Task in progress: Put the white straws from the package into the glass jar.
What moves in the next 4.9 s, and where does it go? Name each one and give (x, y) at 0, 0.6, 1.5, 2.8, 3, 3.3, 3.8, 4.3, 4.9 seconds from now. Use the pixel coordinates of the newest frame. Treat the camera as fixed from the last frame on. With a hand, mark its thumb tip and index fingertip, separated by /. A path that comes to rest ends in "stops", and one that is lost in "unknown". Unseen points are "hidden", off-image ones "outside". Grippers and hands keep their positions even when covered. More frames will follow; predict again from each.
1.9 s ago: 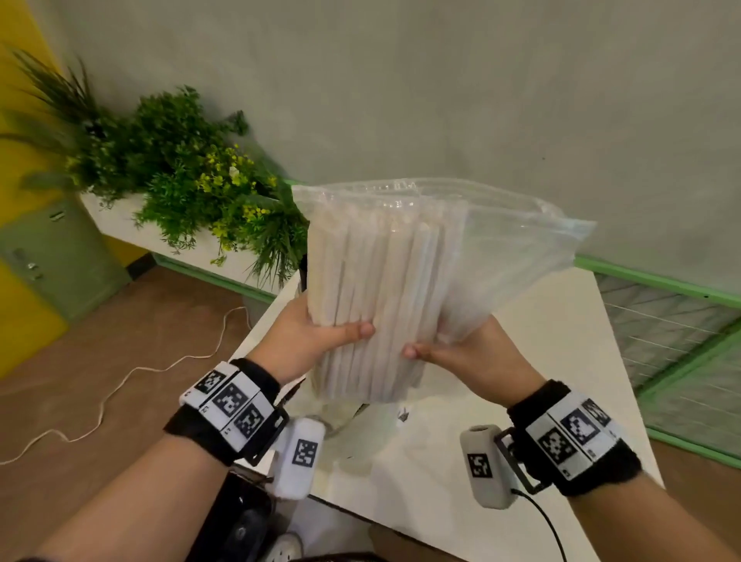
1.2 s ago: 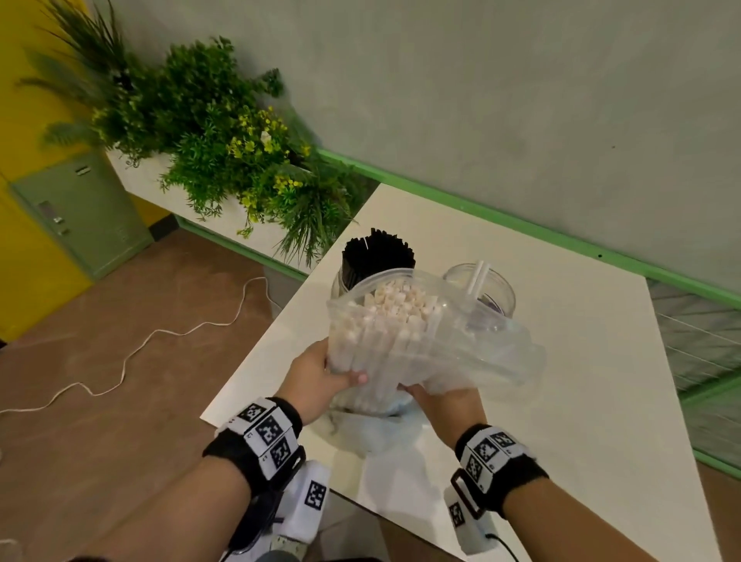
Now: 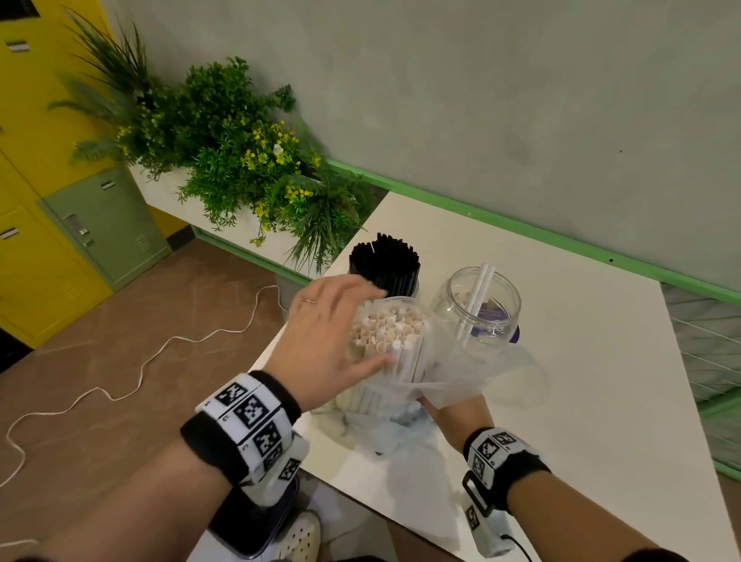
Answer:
clear plastic bag: (428, 371) (443, 377) (393, 397) (360, 392) (357, 393) (355, 408) (374, 423) (391, 420) (417, 416)
large bundle of white straws: (386, 353) (402, 360) (392, 367) (376, 359) (376, 358) (384, 364) (386, 378) (383, 374) (391, 383)
left hand: (395, 354)/(380, 295) (423, 353)/(420, 297) (390, 315)/(386, 321) (331, 347)/(340, 340) (314, 346)/(331, 349) (314, 351)/(337, 361) (417, 359)/(421, 351) (418, 350)/(422, 346) (426, 352)/(426, 350)
right hand: (415, 399)/(422, 409) (574, 319)/(565, 294) (382, 405)/(425, 318) (378, 397)/(408, 352) (375, 396)/(403, 349) (373, 406)/(412, 351) (368, 418)/(413, 376) (397, 428)/(414, 394) (417, 493)/(394, 457)

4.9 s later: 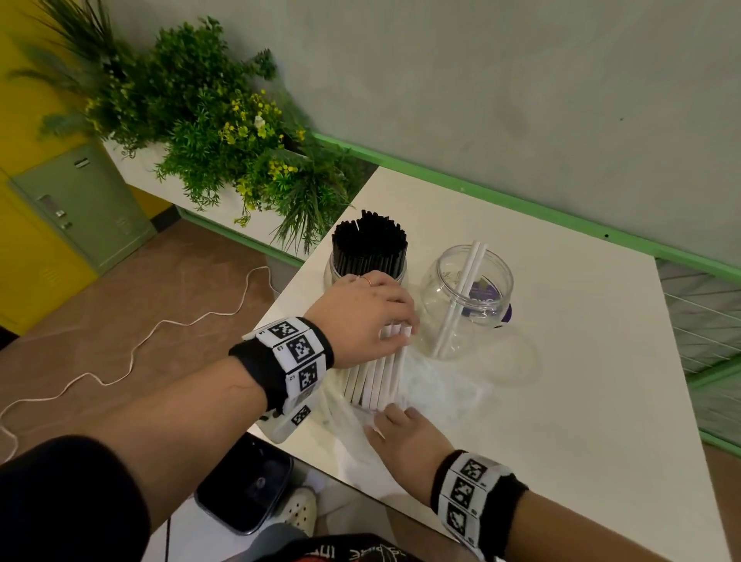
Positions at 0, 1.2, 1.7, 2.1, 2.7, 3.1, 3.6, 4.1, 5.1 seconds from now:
clear plastic bag: (405, 400) (386, 418) (385, 414) (419, 396) stops
large bundle of white straws: (376, 369) (380, 374) (377, 367) (377, 344) (381, 356) (385, 364) (367, 366) (371, 359) (368, 365)
handful of white straws: hidden hidden hidden hidden hidden (414, 371) (446, 352) (545, 227) (467, 300)
left hand: (412, 337)/(413, 333) (409, 341)/(411, 336) (393, 338)/(394, 339) (389, 360)/(372, 274) (398, 353)/(391, 308) (396, 339)/(390, 326) (391, 325)/(384, 320) stops
right hand: (406, 476)/(382, 440) (392, 436)/(414, 374) (392, 406)/(412, 346) (375, 367)/(375, 309) (361, 369)/(374, 328) (389, 348)/(397, 338) (436, 302)/(448, 273) (572, 166)/(609, 128) (484, 265)/(474, 258)

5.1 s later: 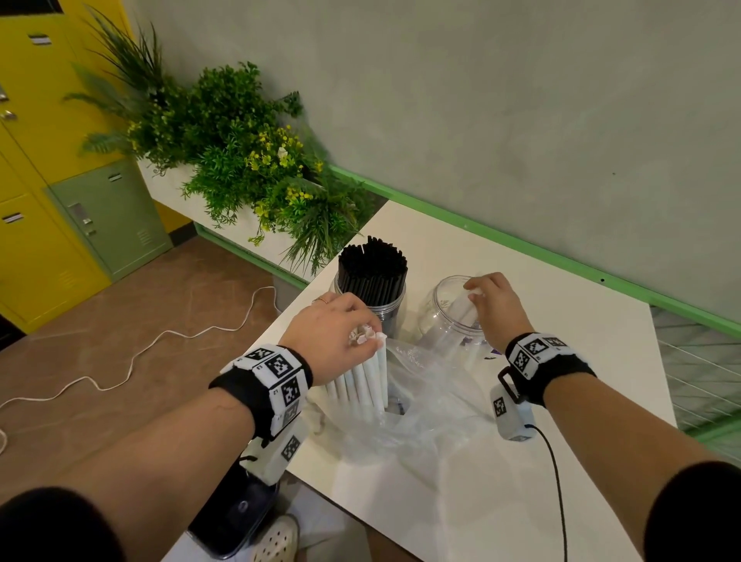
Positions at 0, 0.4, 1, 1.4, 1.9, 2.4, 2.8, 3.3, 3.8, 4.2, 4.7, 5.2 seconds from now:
clear plastic bag: (405, 415) (405, 415) (405, 415) (405, 415) (405, 415) (374, 433) (384, 429) (386, 428) (406, 405) stops
large bundle of white straws: (361, 377) (362, 375) (362, 369) (364, 368) (364, 372) (361, 376) (364, 376) (364, 377) (369, 375) (365, 366) (349, 362) (363, 366)
handful of white straws: (457, 322) (461, 317) (457, 316) (461, 314) (472, 317) (472, 317) (472, 317) (472, 317) (472, 317) (472, 317) (472, 317) hidden
handful of white straws: hidden hidden hidden hidden hidden hidden hidden hidden hidden (392, 369) (403, 356) (496, 276)
left hand: (382, 339)/(379, 335) (382, 336)/(379, 333) (382, 330)/(380, 330) (384, 330)/(381, 328) (384, 332)/(380, 326) (388, 344)/(378, 328) (390, 341)/(382, 327) (390, 345)/(381, 329) (402, 351)/(388, 329) (377, 348)/(379, 322) (378, 332)/(377, 330) (385, 328)/(383, 328)
right hand: (478, 294)/(470, 288) (484, 290)/(485, 284) (464, 286)/(464, 276) (470, 284)/(474, 276) (426, 306)/(438, 270) (384, 419)/(387, 348) (418, 462)/(424, 403) (428, 453)/(436, 410) (371, 377)/(398, 323) (369, 353)/(378, 337) (404, 328)/(426, 291) (535, 224)/(566, 191)

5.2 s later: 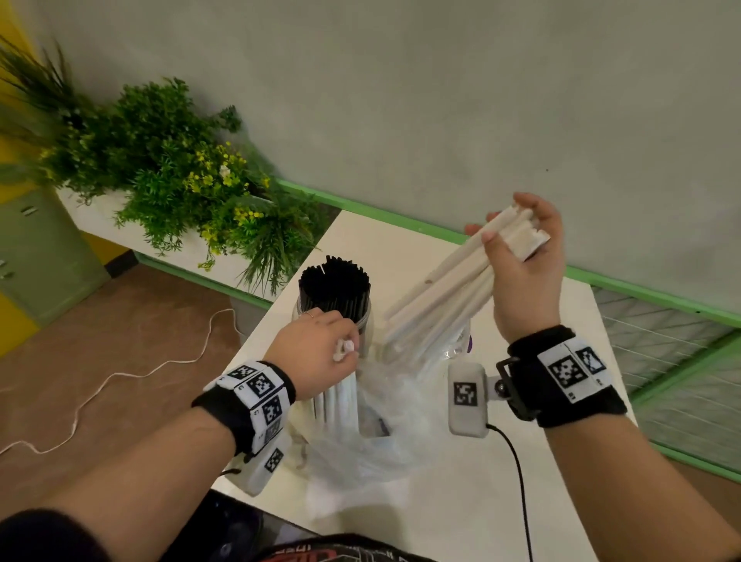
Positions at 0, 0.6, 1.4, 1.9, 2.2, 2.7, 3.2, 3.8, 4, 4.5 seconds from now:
handful of white straws: (457, 290) (449, 300) (430, 323) (430, 324) (418, 326) (428, 319) (424, 322) (423, 317) (423, 319) (432, 323)
left hand: (355, 352)/(353, 351) (346, 356)/(344, 356) (344, 352)/(343, 353) (345, 354)/(343, 353) (344, 352)/(342, 353) (341, 352)/(341, 352) (341, 351)/(341, 352) (342, 353)/(340, 353) (342, 352)/(342, 353) (344, 387)/(336, 346)
right hand: (487, 236)/(512, 203) (466, 262)/(478, 241) (451, 297)/(458, 275) (461, 287)/(445, 270) (402, 296)/(412, 282) (421, 276)/(432, 281) (427, 273)/(423, 278) (425, 279)/(430, 273) (428, 281)/(422, 274) (422, 299)/(423, 271)

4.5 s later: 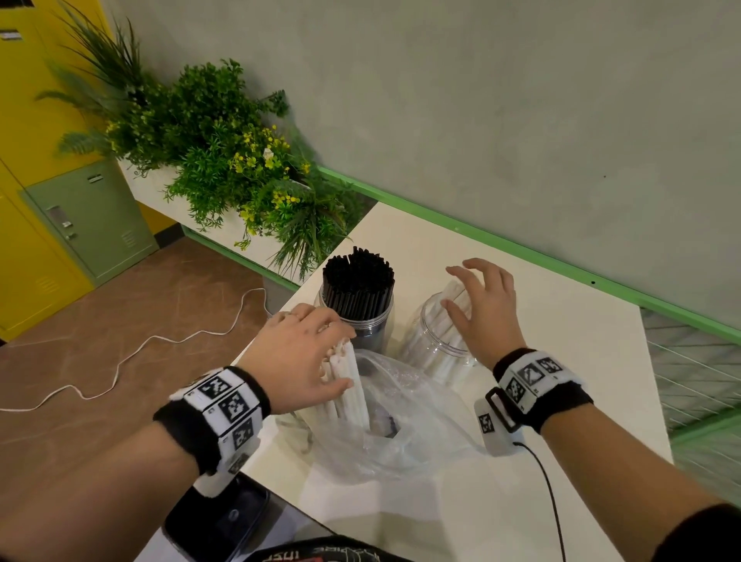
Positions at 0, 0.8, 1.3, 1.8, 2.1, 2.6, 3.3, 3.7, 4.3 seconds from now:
large bundle of white straws: (346, 388) (347, 386) (345, 392) (338, 400) (341, 402) (339, 400) stops
handful of white straws: hidden hidden (363, 386) (373, 389) (375, 396) (433, 334) (497, 295) (463, 317) (455, 322)
left hand: (354, 381)/(352, 338) (351, 371)/(351, 347) (348, 371)/(339, 354) (355, 364)/(353, 358) (362, 368)/(362, 363) (363, 364)/(363, 358) (362, 358)/(361, 356) stops
right hand: (447, 301)/(451, 272) (347, 397)/(363, 334) (341, 372)/(343, 351) (373, 365)/(366, 329) (373, 366)/(366, 357) (466, 283)/(462, 266) (537, 256)/(541, 231) (467, 294)/(461, 277) (486, 303)/(477, 293)

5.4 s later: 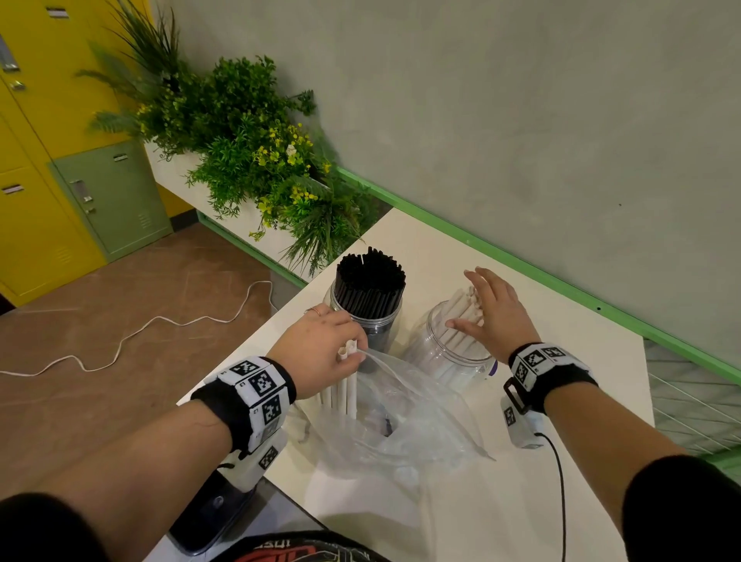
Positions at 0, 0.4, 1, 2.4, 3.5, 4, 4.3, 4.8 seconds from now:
clear plastic bag: (396, 423) (396, 423) (396, 423) (365, 428) (348, 437) stops
handful of white straws: hidden hidden hidden hidden (362, 377) (365, 370) (371, 366) (508, 285)
left hand: (363, 353)/(364, 349) (364, 351)/(364, 349) (362, 352)/(362, 349) (357, 370)/(361, 335) (346, 357)/(351, 336) (350, 350)/(355, 341) (351, 349)/(358, 339) (360, 347)/(366, 338)
right hand: (450, 320)/(467, 274) (443, 301)/(454, 294) (450, 296)/(460, 290) (375, 430)/(382, 386) (348, 369)/(353, 344) (367, 349)/(369, 311) (376, 343)/(376, 304) (556, 242)/(603, 200)

